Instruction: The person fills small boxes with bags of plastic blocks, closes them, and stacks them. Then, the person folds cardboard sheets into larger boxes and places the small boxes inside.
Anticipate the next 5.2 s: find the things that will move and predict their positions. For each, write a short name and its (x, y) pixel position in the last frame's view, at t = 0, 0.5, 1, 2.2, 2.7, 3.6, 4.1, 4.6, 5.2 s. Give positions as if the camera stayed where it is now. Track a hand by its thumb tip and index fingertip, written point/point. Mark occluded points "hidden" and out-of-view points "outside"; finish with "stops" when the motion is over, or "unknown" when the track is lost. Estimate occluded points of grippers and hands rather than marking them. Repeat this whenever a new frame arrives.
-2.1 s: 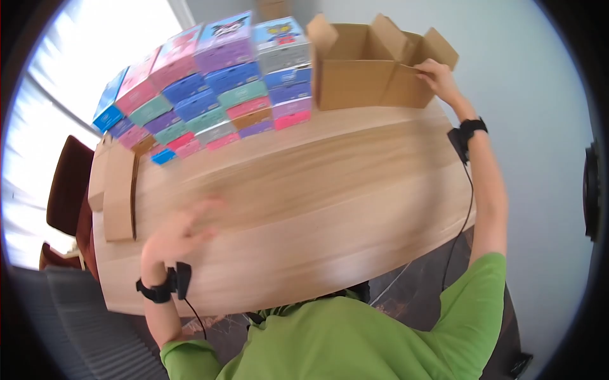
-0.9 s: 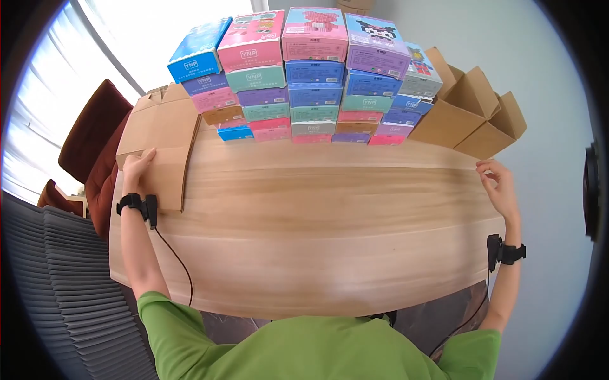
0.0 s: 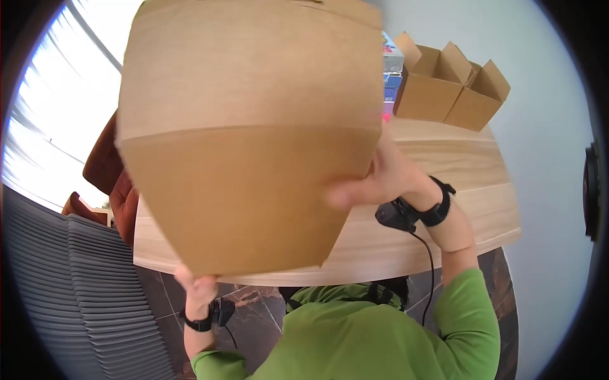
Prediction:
brown cardboard box: (249, 142) (372, 187) (406, 184) (367, 165) (364, 167) (359, 202) (362, 204) (359, 208) (346, 229)
left hand: (209, 266)/(217, 264) (279, 241)/(288, 205) (349, 210)/(349, 187) (332, 139)/(329, 92) (353, 142)/(351, 112) (318, 192)/(305, 162) (310, 204)/(299, 168) (327, 213)/(311, 167) (305, 217)/(302, 189)
right hand: (314, 199)/(296, 101) (402, 203)/(408, 216) (436, 191)/(445, 168) (403, 187)/(404, 188) (395, 176)/(385, 166) (391, 139)/(369, 141) (382, 160)/(371, 148) (372, 162)/(362, 159) (369, 186)/(355, 182)

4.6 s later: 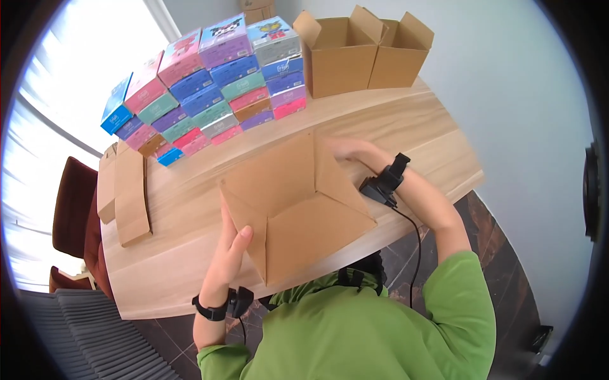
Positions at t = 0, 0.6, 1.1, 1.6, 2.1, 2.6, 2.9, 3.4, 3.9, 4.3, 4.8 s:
brown cardboard box: (293, 204) (284, 229) (294, 233) (357, 164) (429, 145) (430, 93) stops
brown cardboard box: (130, 193) (130, 193) (130, 193) (130, 193) (130, 193) (130, 193) (130, 193) (130, 193) (126, 191) (122, 187) (86, 219)
left hand: (250, 226)/(226, 183) (233, 235)/(226, 206) (248, 245)/(249, 225) (302, 224)/(300, 195) (315, 230)/(318, 203) (310, 236)/(317, 213) (304, 245)/(308, 223) (248, 227)/(243, 196) (130, 218)/(121, 225) (116, 208)/(114, 210) (59, 263)/(60, 256)
right hand: (296, 152)/(288, 152) (297, 179)/(284, 179) (296, 172)/(284, 170) (364, 72)/(367, 65) (450, 122)/(459, 106) (451, 116)/(450, 110) (453, 116)/(449, 111) (460, 116)/(456, 111) (400, 175)/(390, 158) (380, 175)/(372, 159) (253, 188)/(245, 183)

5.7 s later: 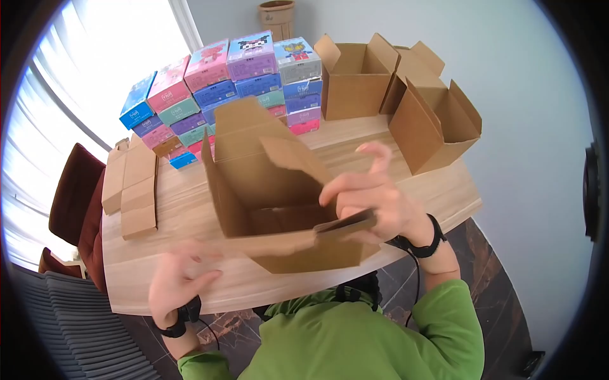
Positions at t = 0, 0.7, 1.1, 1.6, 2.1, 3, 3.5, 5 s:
brown cardboard box: (285, 199) (273, 182) (271, 173) (248, 202) (251, 207) (270, 230) (271, 249) (258, 168)
left hand: (215, 280)/(212, 252) (235, 221)/(223, 172) (215, 219)/(217, 158) (218, 201)/(211, 149) (230, 183)/(220, 134) (232, 248)/(212, 195) (225, 238)/(216, 203) (270, 223)/(230, 159)
right hand: (332, 235)/(362, 219) (334, 182)/(371, 127) (331, 191)/(348, 118) (320, 199)/(303, 138) (296, 221)/(285, 216) (282, 168)/(278, 180) (274, 213)/(275, 216) (285, 218)/(271, 211)

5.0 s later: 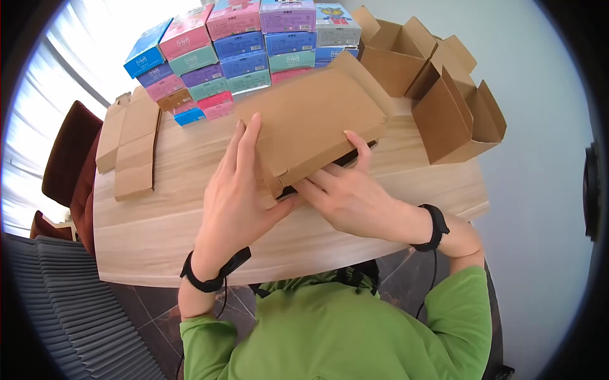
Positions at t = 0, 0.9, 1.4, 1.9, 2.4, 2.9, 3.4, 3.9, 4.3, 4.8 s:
brown cardboard box: (309, 128) (323, 145) (323, 163) (333, 188) (332, 190) (328, 191) (338, 202) (344, 190) (363, 181) (464, 151)
left hand: (293, 195)/(258, 115) (278, 162)/(278, 126) (249, 195)/(228, 140) (270, 209)/(262, 164) (269, 211)/(257, 156) (269, 209)/(259, 153) (273, 217)/(274, 161) (272, 160)/(284, 109) (290, 151)/(299, 134) (371, 218)/(368, 106)
right hand: (310, 191)/(295, 181) (340, 176)/(306, 135) (370, 175)/(354, 164) (359, 191)/(347, 193) (357, 213)/(350, 212) (349, 201)/(340, 198) (331, 198)/(327, 188) (388, 233)/(419, 211) (390, 259)/(397, 209) (497, 240)/(491, 225)

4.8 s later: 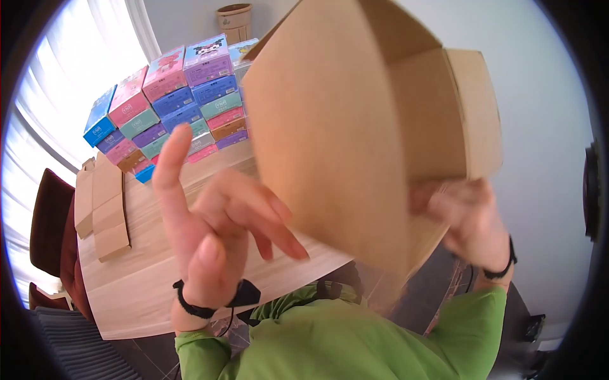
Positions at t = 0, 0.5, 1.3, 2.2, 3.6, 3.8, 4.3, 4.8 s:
brown cardboard box: (371, 142) (341, 152) (340, 111) (345, 127) (351, 139) (351, 135) (345, 119) (339, 112)
left hand: (231, 225)/(228, 145) (284, 221)/(286, 165) (251, 135)/(261, 116) (275, 60)/(274, 58) (273, 64)/(271, 58) (274, 71)/(274, 66) (274, 61)/(273, 49) (272, 64)/(269, 57)
right hand: (436, 213)/(420, 201) (388, 198)/(384, 195) (369, 150)/(362, 148) (377, 170)/(368, 168) (399, 150)/(396, 146) (395, 153)/(385, 151) (388, 140)/(374, 136) (378, 132)/(365, 126)

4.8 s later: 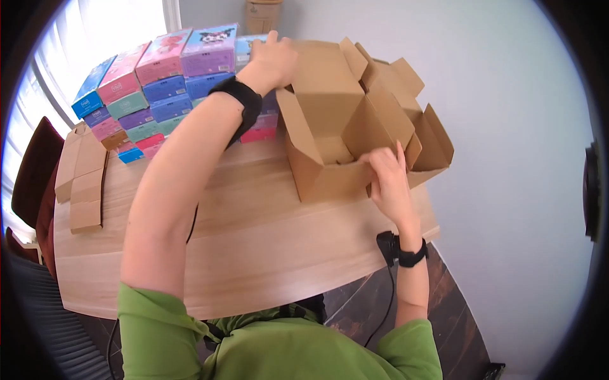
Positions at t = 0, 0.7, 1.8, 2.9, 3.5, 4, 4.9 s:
brown cardboard box: (84, 176) (84, 176) (84, 176) (85, 174) (77, 174) (35, 223) (161, 247)
left hand: (282, 68)/(282, 60) (301, 83)/(293, 82) (326, 183)/(322, 176) (76, 202)/(74, 210) (52, 194)/(58, 192) unknown
right hand: (378, 173)/(366, 163) (398, 162)/(397, 153) (415, 176)/(420, 163) (307, 262)/(300, 247) (297, 271)/(292, 253) (152, 233)/(144, 219) (167, 294)/(180, 282)

